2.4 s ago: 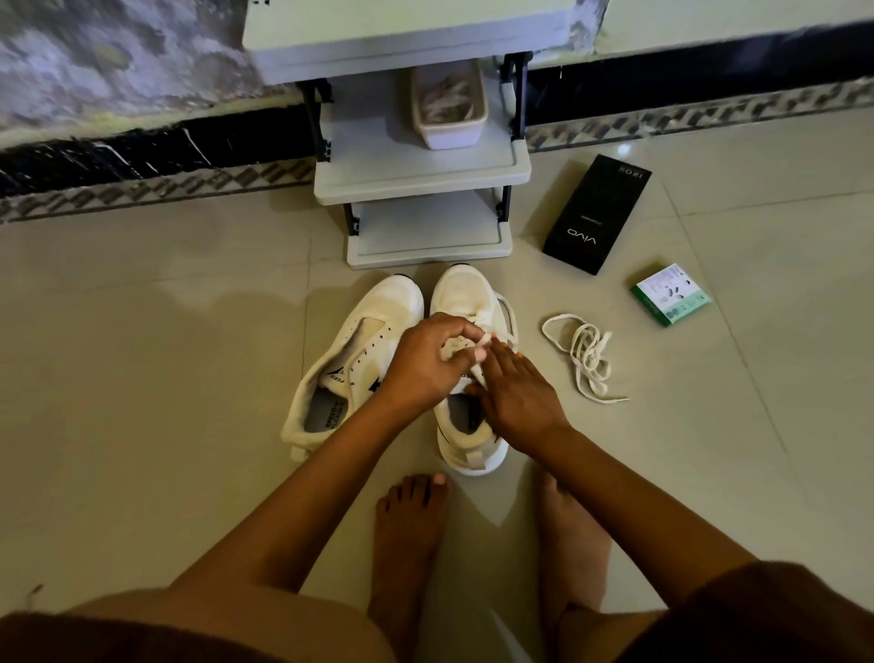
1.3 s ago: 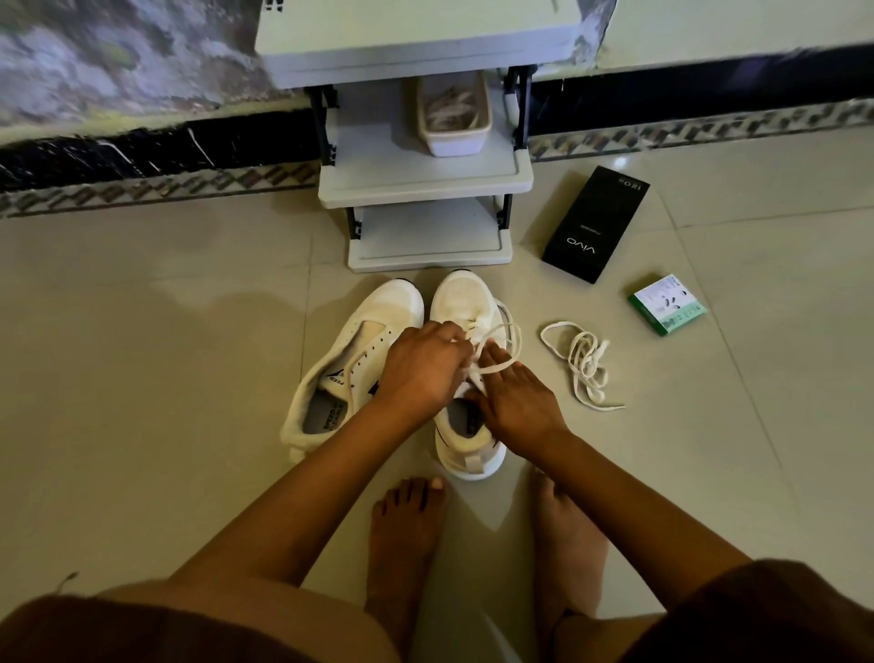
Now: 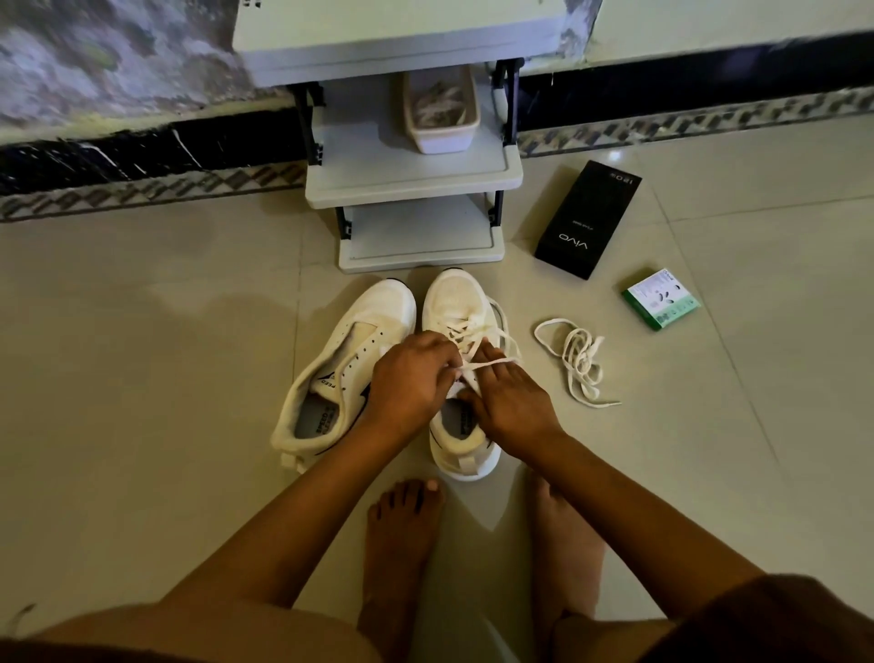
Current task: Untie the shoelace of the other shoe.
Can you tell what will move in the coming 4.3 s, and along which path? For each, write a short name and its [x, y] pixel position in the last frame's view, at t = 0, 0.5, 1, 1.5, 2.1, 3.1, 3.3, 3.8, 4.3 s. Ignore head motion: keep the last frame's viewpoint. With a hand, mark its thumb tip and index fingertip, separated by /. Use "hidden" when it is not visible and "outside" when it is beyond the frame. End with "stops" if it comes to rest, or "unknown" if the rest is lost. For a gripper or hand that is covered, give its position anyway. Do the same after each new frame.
white shoelace threaded in sneaker: [478, 342] [464, 330] [457, 333] [451, 329] [449, 329] [448, 328] [452, 335] [448, 329] [445, 336]
left hand: [459, 367]/[458, 363] [430, 306]/[430, 280] [454, 389]/[449, 345] [462, 385]/[447, 349] [460, 384]/[444, 347] [459, 388]/[446, 350] [469, 391]/[447, 369] [457, 388]/[449, 355] [457, 389]/[446, 354]
right hand: [451, 385]/[470, 341] [458, 384]/[470, 339] [468, 365]/[461, 329] [449, 350]/[461, 351] [453, 377]/[461, 362] [449, 344]/[448, 339] [465, 381]/[456, 353] [444, 353]/[452, 357] [465, 388]/[462, 377]

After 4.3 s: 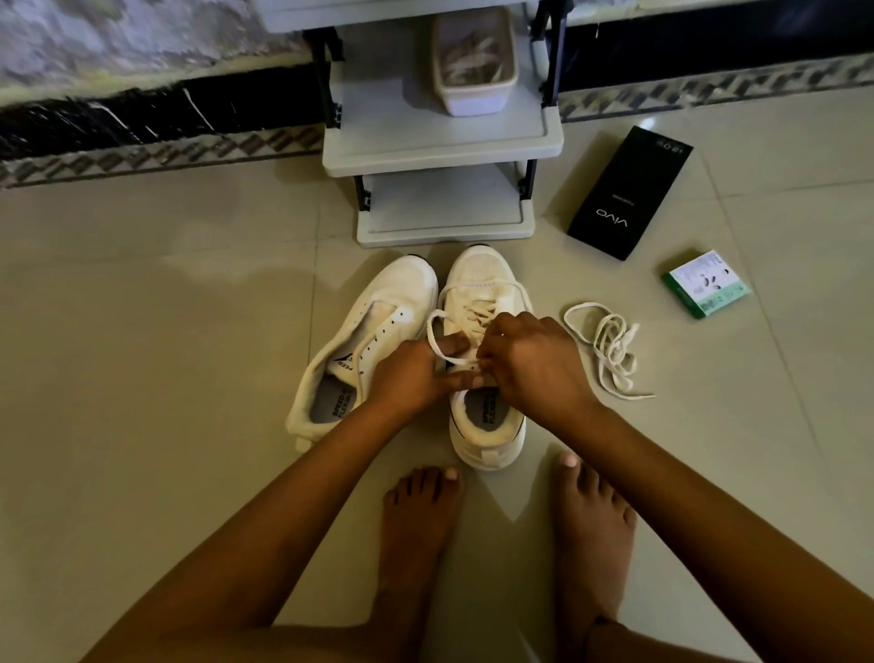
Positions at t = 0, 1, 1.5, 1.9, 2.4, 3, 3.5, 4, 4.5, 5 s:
white shoelace threaded in sneaker: [470, 320] [467, 321] [475, 319] [478, 313] [480, 315] [490, 289] [502, 302] [491, 315] [502, 314] [512, 315]
left hand: [481, 376]/[469, 338] [489, 381]/[480, 337] [486, 380]/[476, 343] [483, 371]/[474, 338] [474, 350]/[465, 312] [489, 324]/[482, 320] [503, 328]/[499, 313] [486, 332]/[480, 322] [489, 351]/[494, 327] [520, 325]/[530, 290]
right hand: [490, 376]/[487, 364] [481, 324]/[480, 325] [490, 367]/[495, 363] [493, 335]/[512, 265] [499, 354]/[502, 320] [482, 358]/[500, 341] [485, 369]/[508, 342] [482, 364]/[505, 353] [492, 357]/[515, 311] [487, 359]/[507, 313]

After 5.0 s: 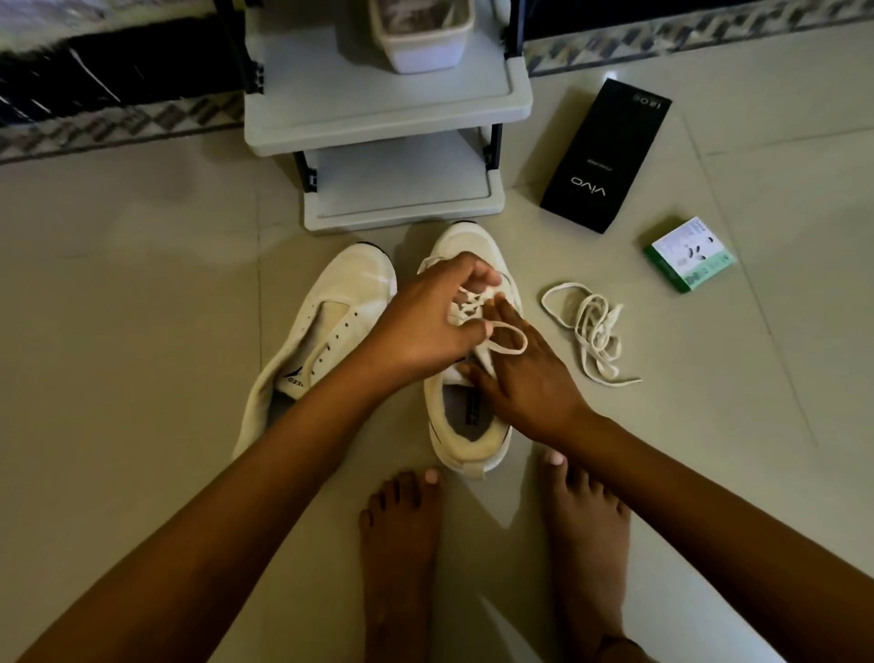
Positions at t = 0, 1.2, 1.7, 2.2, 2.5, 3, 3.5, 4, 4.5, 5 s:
white shoelace threaded in sneaker: [485, 314] [481, 307] [499, 313] [486, 309] [479, 306] [494, 312] [476, 307] [461, 295] [444, 293] [447, 297]
left hand: [494, 323]/[503, 282] [488, 301]/[496, 287] [494, 314]/[499, 315] [475, 324]/[480, 324] [470, 334]/[478, 303] [476, 314]/[480, 306] [461, 341]/[457, 344] [433, 309]/[426, 259] [460, 367]/[451, 306] [461, 372]/[448, 301]
right hand: [460, 361]/[479, 303] [457, 361]/[482, 300] [458, 361]/[481, 313] [461, 360]/[483, 298] [455, 360]/[478, 301] [452, 361]/[476, 294] [454, 362]/[476, 297] [456, 362]/[480, 331] [451, 329]/[453, 302] [454, 328]/[456, 332]

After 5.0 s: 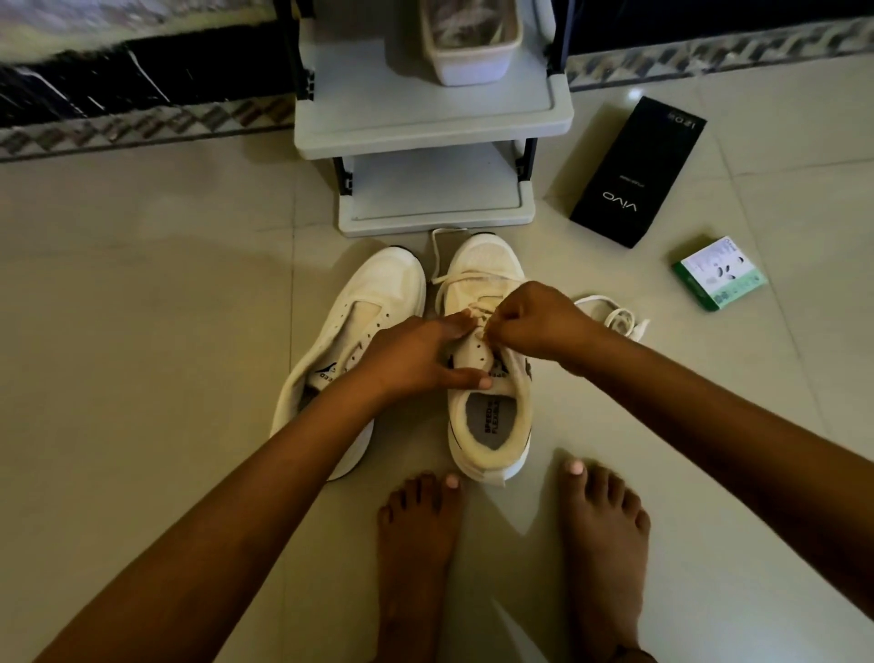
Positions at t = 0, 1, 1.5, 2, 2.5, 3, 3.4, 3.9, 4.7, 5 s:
left hand: [489, 377]/[477, 307] [500, 367]/[481, 305] [501, 371]/[478, 305] [505, 371]/[481, 313] [505, 373]/[484, 315] [498, 368]/[480, 324] [499, 370]/[485, 320] [500, 369]/[482, 321] [499, 369]/[481, 323] [507, 373]/[491, 314]
right hand: [484, 334]/[485, 338] [484, 342]/[484, 316] [486, 325]/[484, 326] [474, 325]/[484, 341] [504, 367]/[511, 339] [488, 353]/[484, 315] [480, 317]/[483, 323] [526, 376]/[528, 360] [513, 375]/[521, 355] [486, 320]/[481, 300]

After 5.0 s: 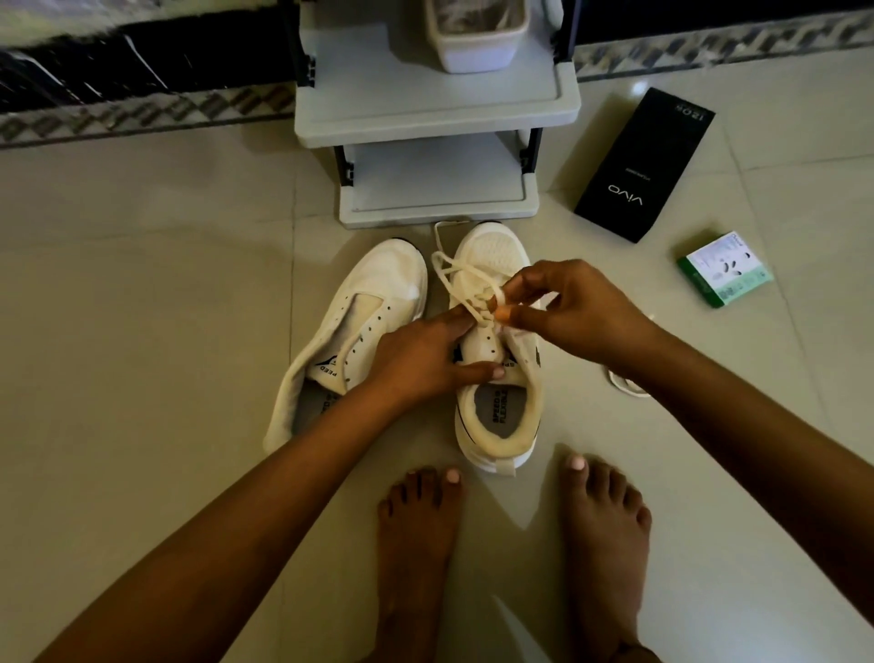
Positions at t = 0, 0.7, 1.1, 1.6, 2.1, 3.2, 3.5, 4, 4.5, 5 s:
white shoelace threaded in sneaker: [474, 291] [475, 295] [482, 296] [483, 296] [493, 296] [502, 289] [508, 291] [502, 296] [500, 295] [510, 301]
left hand: [510, 369]/[495, 308] [506, 367]/[491, 310] [507, 370]/[489, 312] [500, 365]/[487, 306] [512, 371]/[484, 314] [498, 324]/[497, 299] [505, 307]/[513, 301] [512, 318]/[517, 305] [502, 314]/[494, 311] [519, 309]/[510, 306]
right hand: [490, 314]/[485, 293] [491, 319]/[485, 313] [495, 331]/[500, 318] [497, 334]/[498, 318] [518, 336]/[534, 260] [495, 362]/[520, 308] [501, 365]/[519, 304] [490, 367]/[514, 304] stops

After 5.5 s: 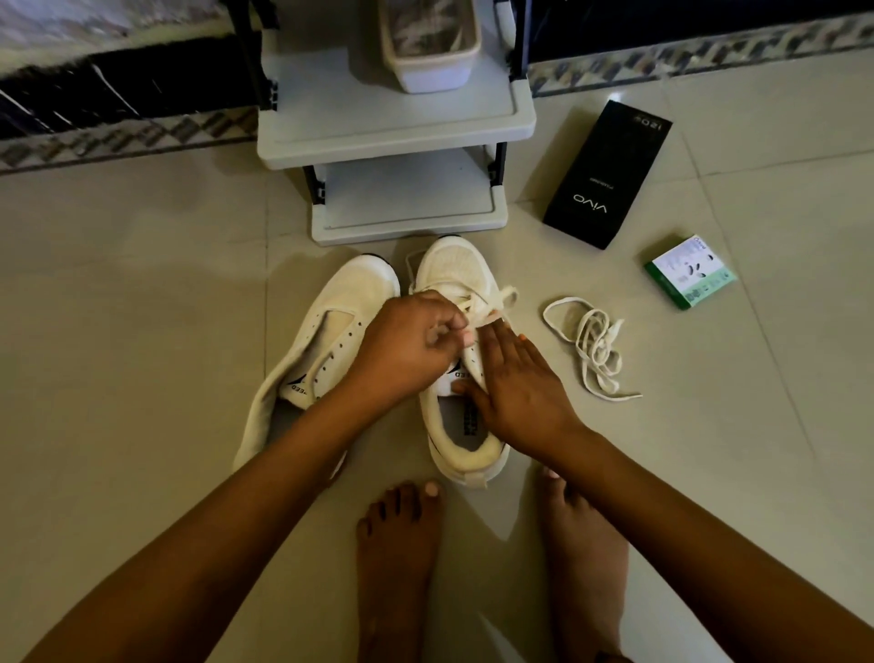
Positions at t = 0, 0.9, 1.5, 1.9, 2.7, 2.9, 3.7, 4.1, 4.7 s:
white shoelace threaded in sneaker: [479, 306] [476, 318] [473, 322] [494, 310] [465, 308] [463, 305] [447, 299] [452, 301] [448, 308]
left hand: [471, 327]/[466, 331] [454, 353]/[467, 319] [453, 353]/[468, 329] [489, 302]/[496, 292] [446, 297]/[447, 291] [434, 299]/[406, 215] [470, 383]/[459, 311] stops
right hand: [451, 371]/[482, 314] [454, 376]/[484, 318] [452, 375]/[485, 331] [453, 373]/[484, 315] [458, 375]/[483, 316] [446, 376]/[482, 312] [440, 304]/[437, 313] [458, 327]/[462, 313] [458, 334]/[463, 312]

